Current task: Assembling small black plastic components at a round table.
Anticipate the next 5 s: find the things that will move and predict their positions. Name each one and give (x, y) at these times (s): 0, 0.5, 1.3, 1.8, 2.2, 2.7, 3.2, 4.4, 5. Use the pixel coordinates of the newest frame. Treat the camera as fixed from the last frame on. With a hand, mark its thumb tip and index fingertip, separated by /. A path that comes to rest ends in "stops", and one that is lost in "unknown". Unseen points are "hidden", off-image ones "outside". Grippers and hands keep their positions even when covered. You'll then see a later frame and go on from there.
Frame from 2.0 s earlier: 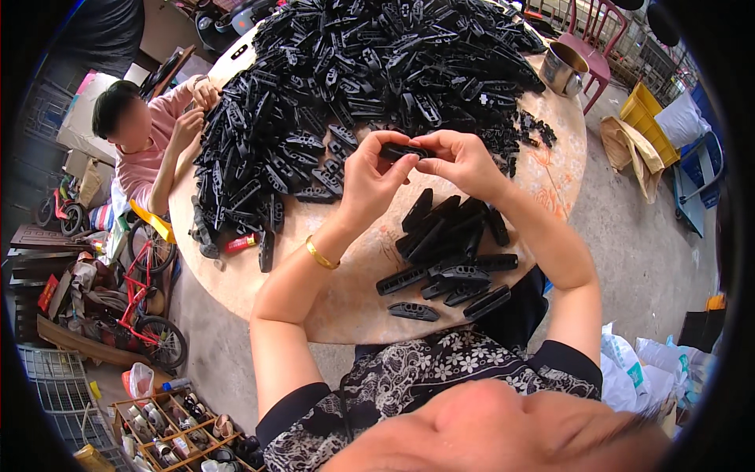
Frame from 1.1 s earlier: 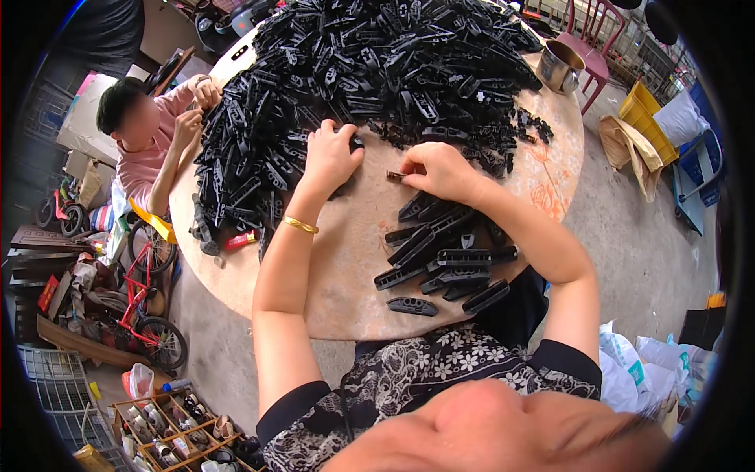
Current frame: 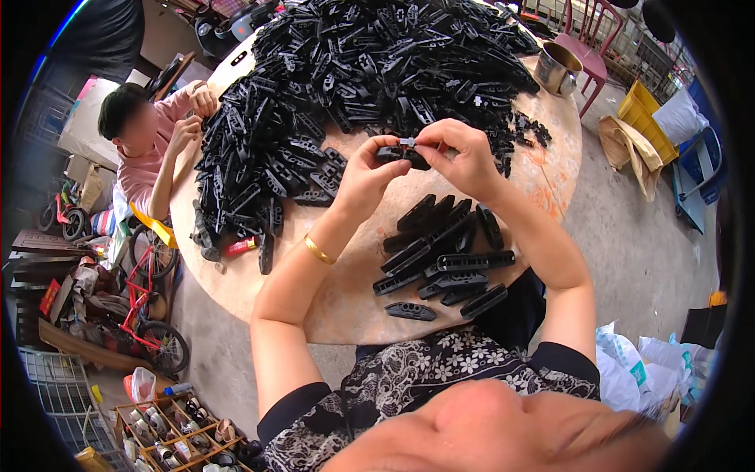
black plastic housing: (400, 155) (396, 153) (441, 223) hidden hidden hidden hidden hidden hidden
black plastic housing: hidden hidden (443, 139) (442, 142) (423, 147) (407, 156) (403, 156) (397, 172) (407, 168)
left hand: (405, 165)/(396, 142) (403, 159)/(400, 138) (444, 242)/(463, 213) (431, 154)/(433, 135) (410, 161)/(405, 144) (410, 163)/(407, 145) (392, 144)/(409, 142) (390, 154)/(402, 173) (403, 182)/(405, 163)
right hand: (422, 151)/(420, 142) (420, 161)/(417, 156) (457, 114)/(458, 103) (452, 131)/(454, 122) (452, 136)/(456, 126) (428, 156)/(423, 150) (428, 148)/(423, 142) (433, 173)/(415, 162) (416, 178)/(410, 156)

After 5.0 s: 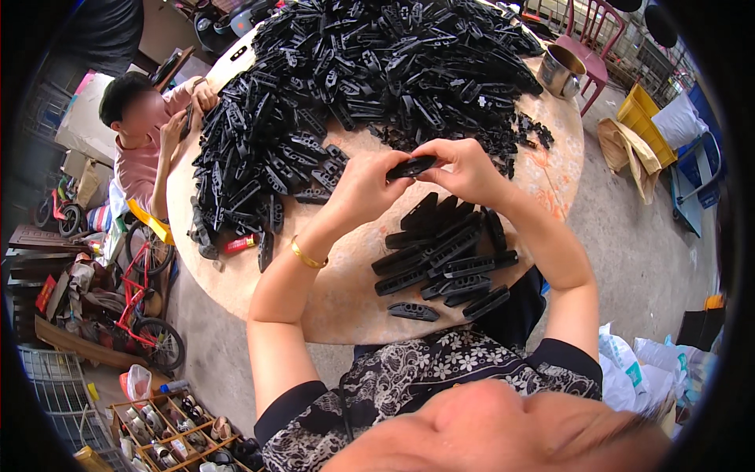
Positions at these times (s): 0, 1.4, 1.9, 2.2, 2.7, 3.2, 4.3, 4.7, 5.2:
black plastic housing: (410, 166) (451, 213) (451, 213) (451, 213) (451, 213) (451, 213) (451, 213) (451, 213) hidden
black plastic housing: hidden (339, 170) (401, 163) (394, 155) (398, 153) (399, 154) (394, 163) (407, 165) (408, 236)
small black insert: hidden (428, 111) (421, 132) (412, 141) (410, 139) hidden hidden hidden hidden
left hand: (406, 181)/(408, 162) (324, 182)/(326, 166) (395, 170)/(394, 156) (400, 162)/(396, 151) (406, 164)/(397, 140) (405, 166)/(395, 126) (406, 171)/(410, 155) (409, 178)/(410, 153) (401, 163)/(403, 140)
right hand: (420, 177)/(414, 155) (435, 118)/(434, 109) (430, 137)/(430, 129) (421, 146)/(421, 141) (425, 147)/(423, 140) (422, 152)/(419, 146) (422, 166)/(412, 152) (420, 172)/(413, 151) (446, 155)/(433, 147)

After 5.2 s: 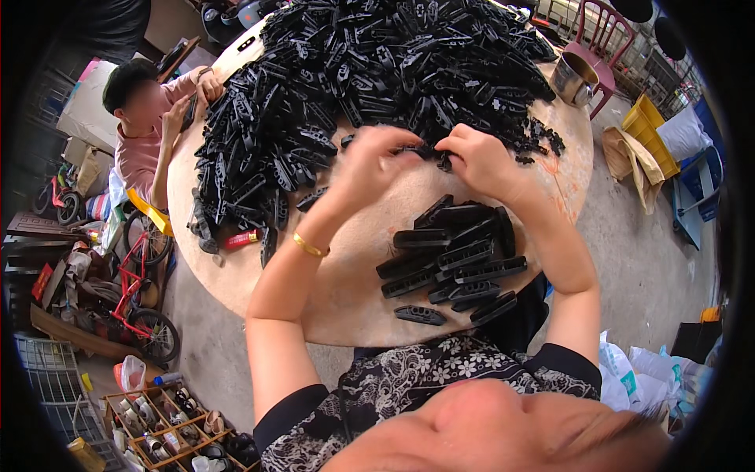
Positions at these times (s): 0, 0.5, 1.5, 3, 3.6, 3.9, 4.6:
black plastic housing: (350, 140) (373, 125) (414, 148) (419, 160) hidden hidden hidden
black plastic housing: (313, 199) (313, 199) (313, 199) (313, 199) (313, 199) (330, 197) (423, 159)
small black insert: hidden (448, 159) (427, 145) hidden hidden hidden hidden
left hand: (411, 162)/(414, 139) (369, 138)/(364, 125) (417, 156)/(415, 135) (413, 174)/(417, 149) (408, 242)/(410, 206) (328, 203)/(324, 188) (419, 160)/(424, 142)
right hand: (457, 157)/(444, 147) (453, 165)/(454, 157) (437, 152)/(436, 146) (432, 164)/(428, 148) (445, 166)/(459, 157) (456, 161)/(452, 157) (437, 150)/(443, 144)

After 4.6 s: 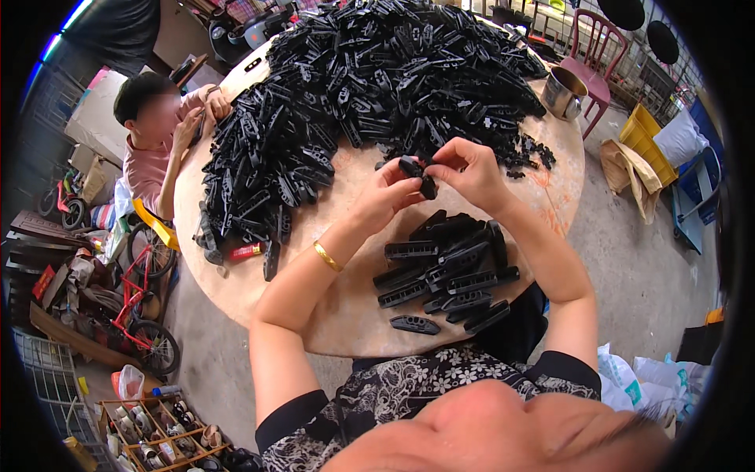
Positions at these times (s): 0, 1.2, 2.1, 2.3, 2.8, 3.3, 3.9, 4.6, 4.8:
black plastic housing: (418, 176) (431, 194) hidden hidden hidden hidden hidden hidden hidden
black plastic housing: hidden hidden (410, 180) (408, 177) (402, 168) (405, 197) (422, 192) (471, 253) (471, 253)
black plastic housing: hidden hidden hidden hidden hidden hidden hidden (338, 172) (381, 171)
left hand: (416, 178)/(421, 161) (433, 214)/(437, 172) (414, 190)/(410, 174) (416, 188)/(410, 171) (397, 163)/(411, 158) (411, 179)/(424, 186) (420, 214)/(430, 187) (330, 179)/(332, 162) (374, 182)/(376, 164)
right hand: (432, 168)/(438, 163) (432, 168)/(422, 171) (428, 183)/(439, 171) (429, 183)/(434, 176) (431, 175)/(428, 167) (435, 190)/(423, 186) (432, 178)/(422, 166) (431, 190)/(438, 182) (424, 187)/(426, 171)

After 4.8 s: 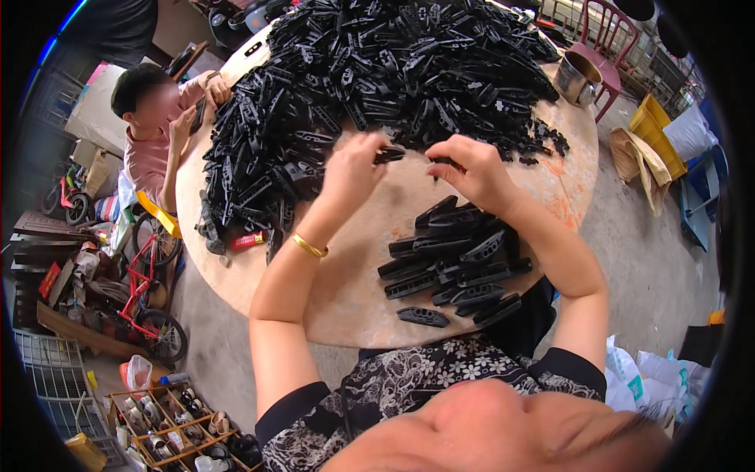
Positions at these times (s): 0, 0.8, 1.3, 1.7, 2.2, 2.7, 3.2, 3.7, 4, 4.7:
black plastic housing: (387, 155) (419, 159) (412, 158) (416, 163) (470, 232) (470, 232) hidden hidden hidden hidden
black plastic housing: hidden hidden hidden hidden (315, 170) (409, 164) (410, 163) (409, 163) (418, 166) (452, 178)
left hand: (380, 165)/(382, 147) (419, 167)/(421, 148) (418, 165)/(419, 147) (422, 181)/(421, 151) (309, 179)/(303, 162) (418, 175)/(417, 155) (419, 170)/(419, 153) (419, 171)/(416, 151) (415, 176)/(417, 156) (422, 133)/(408, 119)
right hand: (433, 172)/(435, 155) (441, 157)/(437, 148) (441, 166)/(433, 152) (433, 165)/(425, 155) (439, 180)/(445, 172) (435, 167)/(433, 159) (445, 177)/(434, 165) (442, 180)/(435, 165) (426, 180)/(425, 158) (474, 166)/(460, 160)

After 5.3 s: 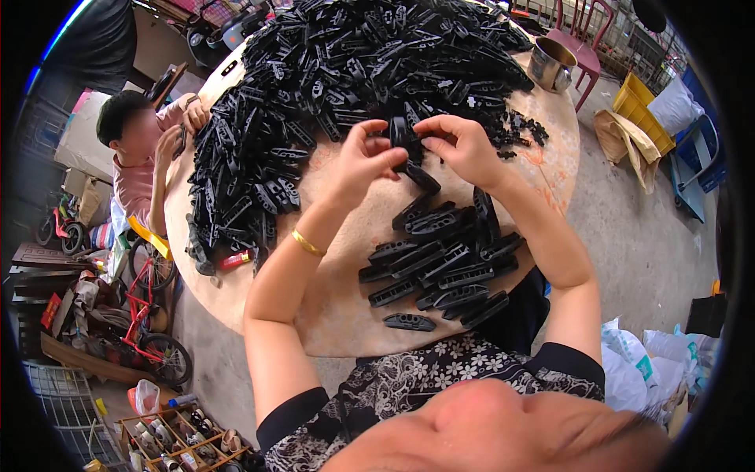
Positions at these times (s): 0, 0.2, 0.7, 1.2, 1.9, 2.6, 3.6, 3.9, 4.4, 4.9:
black plastic housing: (400, 136) (397, 153) (392, 151) (401, 152) hidden hidden hidden hidden hidden hidden
black plastic housing: hidden hidden hidden hidden hidden (396, 148) (399, 153) (417, 193) (443, 261) (443, 261)
small black insert: hidden hidden hidden hidden hidden hidden hidden hidden (408, 173) (404, 143)
left hand: (402, 153)/(387, 129) (405, 166)/(400, 140) (393, 155)/(392, 140) (409, 165)/(402, 143) (419, 185)/(422, 180) (376, 139)/(376, 141) (400, 164)/(389, 137) (407, 183)/(405, 149) (353, 128)/(351, 107) (360, 135)/(353, 115)
right hand: (423, 141)/(417, 129) (415, 149)/(410, 139) (415, 158)/(411, 144) (416, 144)/(407, 136) (428, 171)/(426, 157) (419, 150)/(424, 140) (411, 172)/(407, 156) (417, 143)/(401, 146) (416, 175)/(415, 168) (416, 149)/(414, 142)

